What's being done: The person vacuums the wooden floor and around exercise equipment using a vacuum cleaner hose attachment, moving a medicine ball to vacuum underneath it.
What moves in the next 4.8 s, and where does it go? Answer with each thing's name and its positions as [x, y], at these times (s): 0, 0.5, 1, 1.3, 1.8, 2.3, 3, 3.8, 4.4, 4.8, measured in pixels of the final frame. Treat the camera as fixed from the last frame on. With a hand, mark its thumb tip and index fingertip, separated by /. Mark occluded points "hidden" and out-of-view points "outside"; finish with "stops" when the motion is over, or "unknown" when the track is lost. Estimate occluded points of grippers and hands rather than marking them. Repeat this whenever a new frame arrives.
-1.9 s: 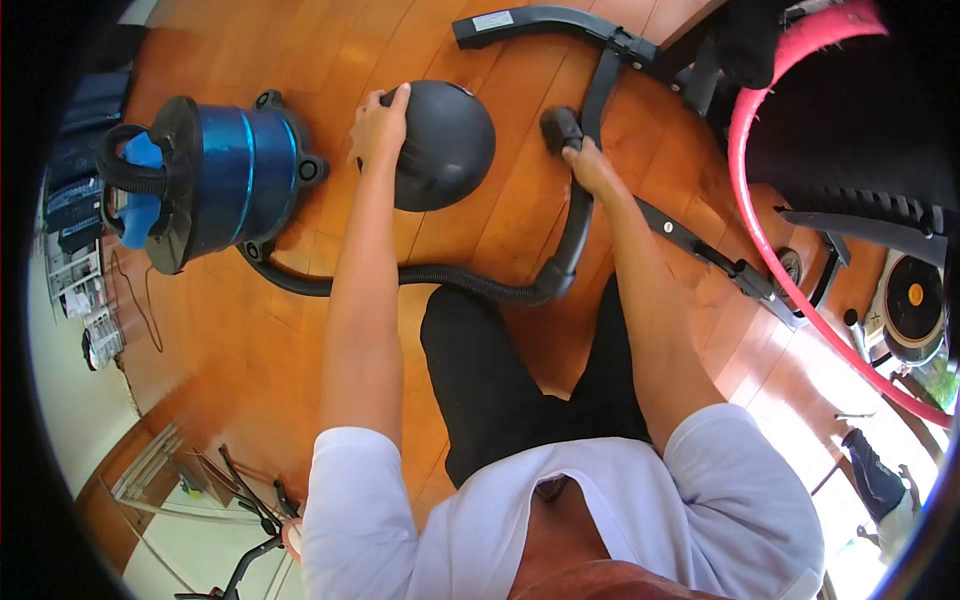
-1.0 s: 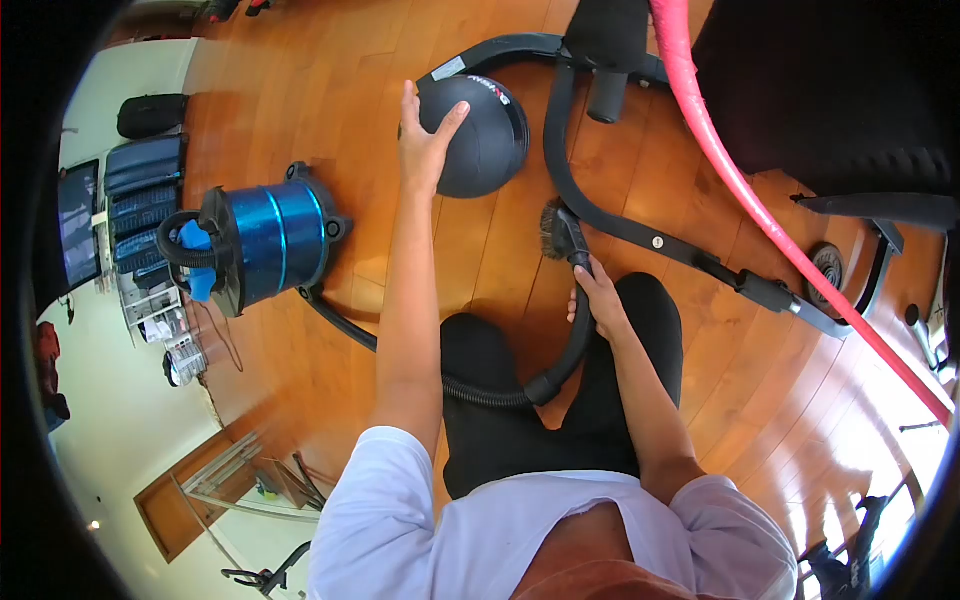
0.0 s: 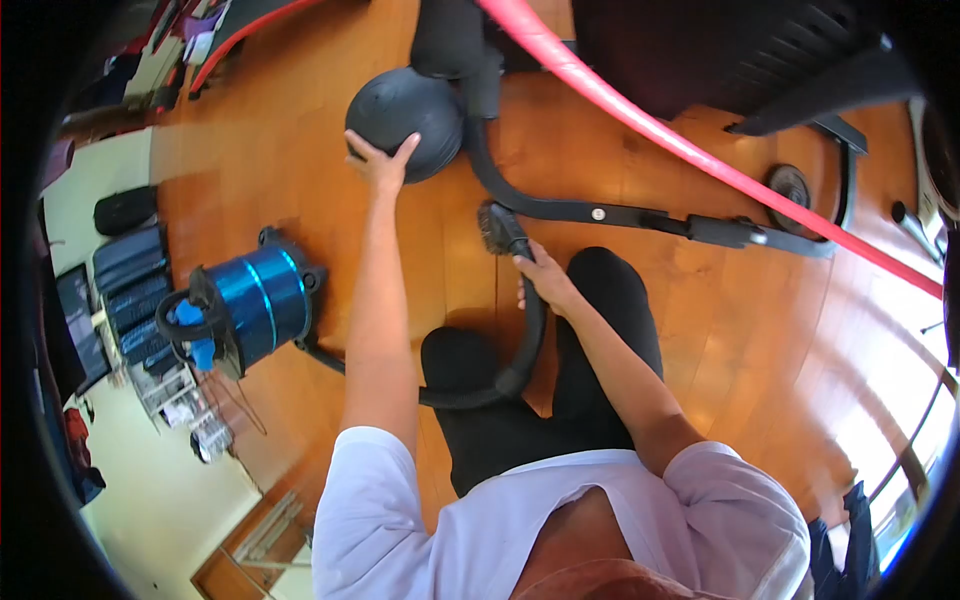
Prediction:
black vacuum hose with brush attachment: [534, 297] [582, 235] [560, 217] [557, 206] [577, 216] [600, 211] [588, 241] [564, 194] [530, 162] [520, 192]
left hand: [416, 136]/[342, 133] [397, 168]/[353, 154] [450, 221]/[422, 191] [571, 247]/[550, 209] [570, 255]/[567, 218] [586, 246]/[588, 206] [573, 273]/[573, 237] [559, 227]/[547, 193] [532, 194]/[515, 162] [521, 227]/[506, 198]
right hand: [516, 261]/[522, 241] [586, 186]/[622, 166] [558, 159]/[593, 144] [556, 153]/[592, 137] [587, 170]/[617, 167] [622, 169]/[653, 172] [599, 193]/[638, 183] [561, 155]/[593, 130] [531, 120]/[570, 98] [514, 148]/[547, 124]

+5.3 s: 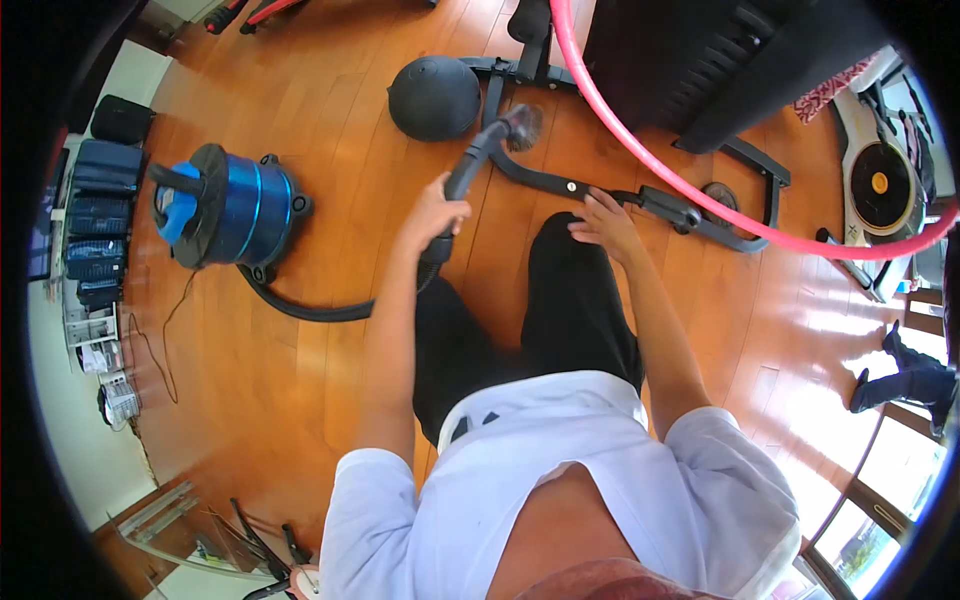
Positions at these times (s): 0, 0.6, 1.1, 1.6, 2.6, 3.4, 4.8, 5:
black vacuum hose with brush attachment: [458, 183] [395, 210] [502, 185] [666, 181] [649, 199] [657, 196] [734, 223] [745, 220]
left hand: [470, 210]/[464, 188] [390, 263]/[405, 239] [481, 232]/[500, 217] [662, 214]/[658, 195] [646, 238]/[637, 214] [650, 229]/[641, 204] [708, 249]/[714, 209] [650, 252]/[652, 224]
right hand: [589, 198]/[587, 194] [674, 326]/[672, 317] [729, 356]/[726, 348] [751, 219]/[758, 208] [717, 194]/[729, 199] [726, 216]/[726, 204] [760, 201]/[762, 202] [764, 196]/[764, 199]

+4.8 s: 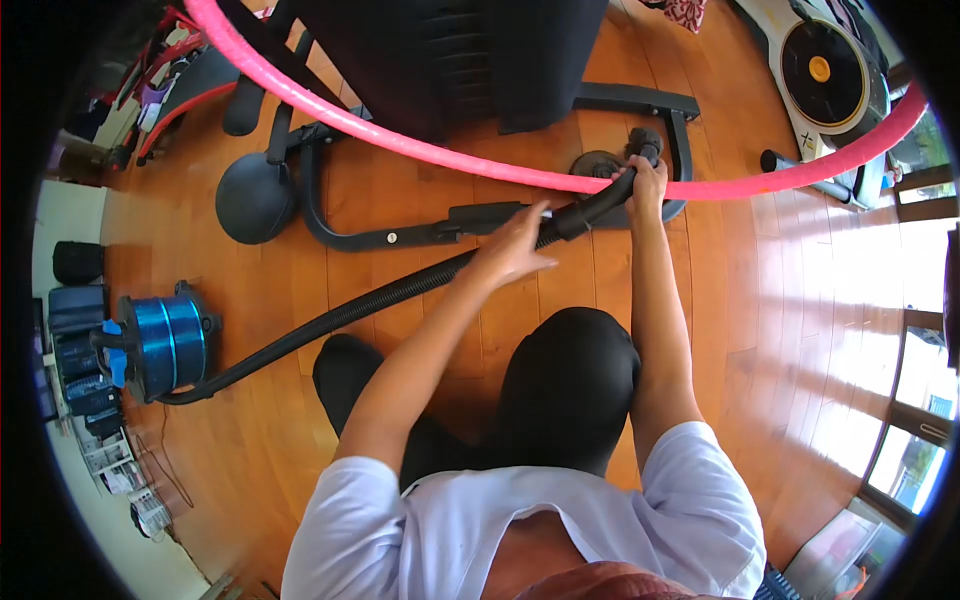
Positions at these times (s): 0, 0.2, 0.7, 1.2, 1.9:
black vacuum hose with brush attachment: [603, 201] [613, 193] [629, 175] [610, 179] [589, 212]
left hand: [552, 261]/[545, 201] [472, 293]/[469, 254] [511, 291]/[502, 261] [509, 323]/[501, 291] [488, 374]/[495, 339]
right hand: [631, 155]/[638, 154] [644, 144]/[647, 148] [647, 133]/[653, 134] [610, 133]/[625, 133] [562, 162]/[570, 152]

